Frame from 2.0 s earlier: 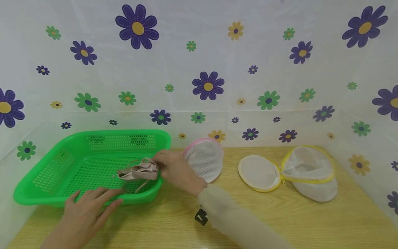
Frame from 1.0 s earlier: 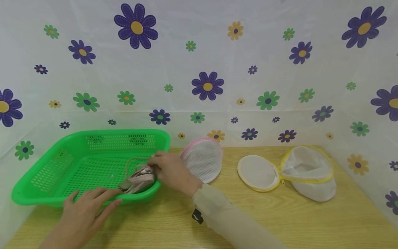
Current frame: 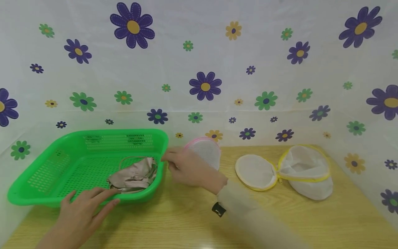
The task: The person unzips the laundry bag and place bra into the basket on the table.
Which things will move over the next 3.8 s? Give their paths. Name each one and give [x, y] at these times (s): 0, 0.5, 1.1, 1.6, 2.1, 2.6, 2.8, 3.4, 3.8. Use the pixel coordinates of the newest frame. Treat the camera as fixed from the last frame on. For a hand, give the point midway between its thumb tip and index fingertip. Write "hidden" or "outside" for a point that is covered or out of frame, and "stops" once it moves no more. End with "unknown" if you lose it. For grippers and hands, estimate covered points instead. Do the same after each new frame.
white mesh laundry bag with pink zipper: [203, 154] [196, 165] [198, 167] [204, 189] [206, 185] [204, 185] [203, 187] [202, 184] [203, 182]
left hand: [118, 192] [117, 192] [117, 192] [118, 191] [160, 199] [189, 195] [193, 191] [200, 183] [201, 182]
right hand: [162, 159] [190, 146] [196, 157] [198, 169] [201, 165] [202, 166] [202, 169] [204, 172] [206, 166]

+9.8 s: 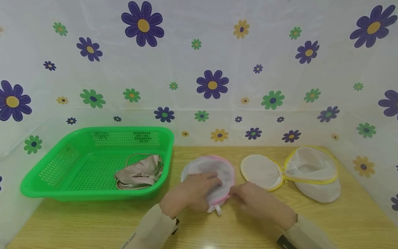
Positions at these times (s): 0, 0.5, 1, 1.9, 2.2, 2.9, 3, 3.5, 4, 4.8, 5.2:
right hand: [224, 194] [222, 196] [222, 197] [226, 195] [226, 194] [230, 193] [230, 193] [232, 191] [234, 190] [235, 187] [233, 190]

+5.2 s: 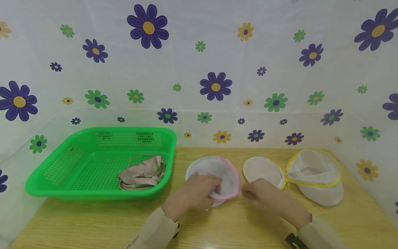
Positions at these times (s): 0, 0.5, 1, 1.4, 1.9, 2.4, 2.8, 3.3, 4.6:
white mesh laundry bag with pink zipper: [214, 180] [214, 177] [213, 178] [214, 178] [214, 178] [215, 175] stops
left hand: [208, 193] [217, 193] [215, 192] [213, 192] [211, 192] [204, 188] [217, 178] [219, 181] [218, 183]
right hand: [235, 191] [231, 195] [234, 192] [235, 190] [234, 186] [233, 193] [231, 200] [231, 198] [233, 191]

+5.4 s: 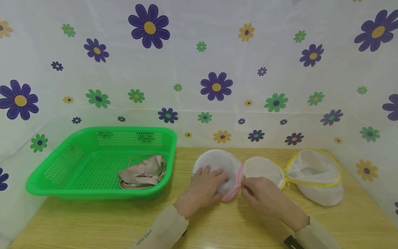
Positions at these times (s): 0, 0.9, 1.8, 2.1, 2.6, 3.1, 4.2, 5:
right hand: [235, 187] [236, 181] [237, 176] [238, 176] [239, 174] [239, 176] [238, 182] [241, 182]

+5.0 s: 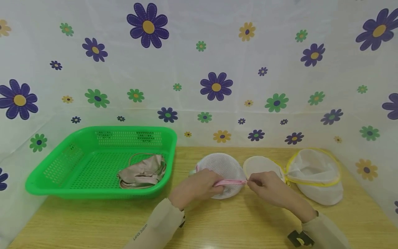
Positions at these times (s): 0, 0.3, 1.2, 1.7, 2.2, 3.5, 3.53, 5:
left hand: [211, 186] [211, 185] [210, 186] [210, 185] [209, 185] [217, 189] [216, 189] [205, 174]
right hand: [241, 182] [241, 182] [242, 183] [242, 183] [239, 182] [237, 175] [238, 175] [228, 175]

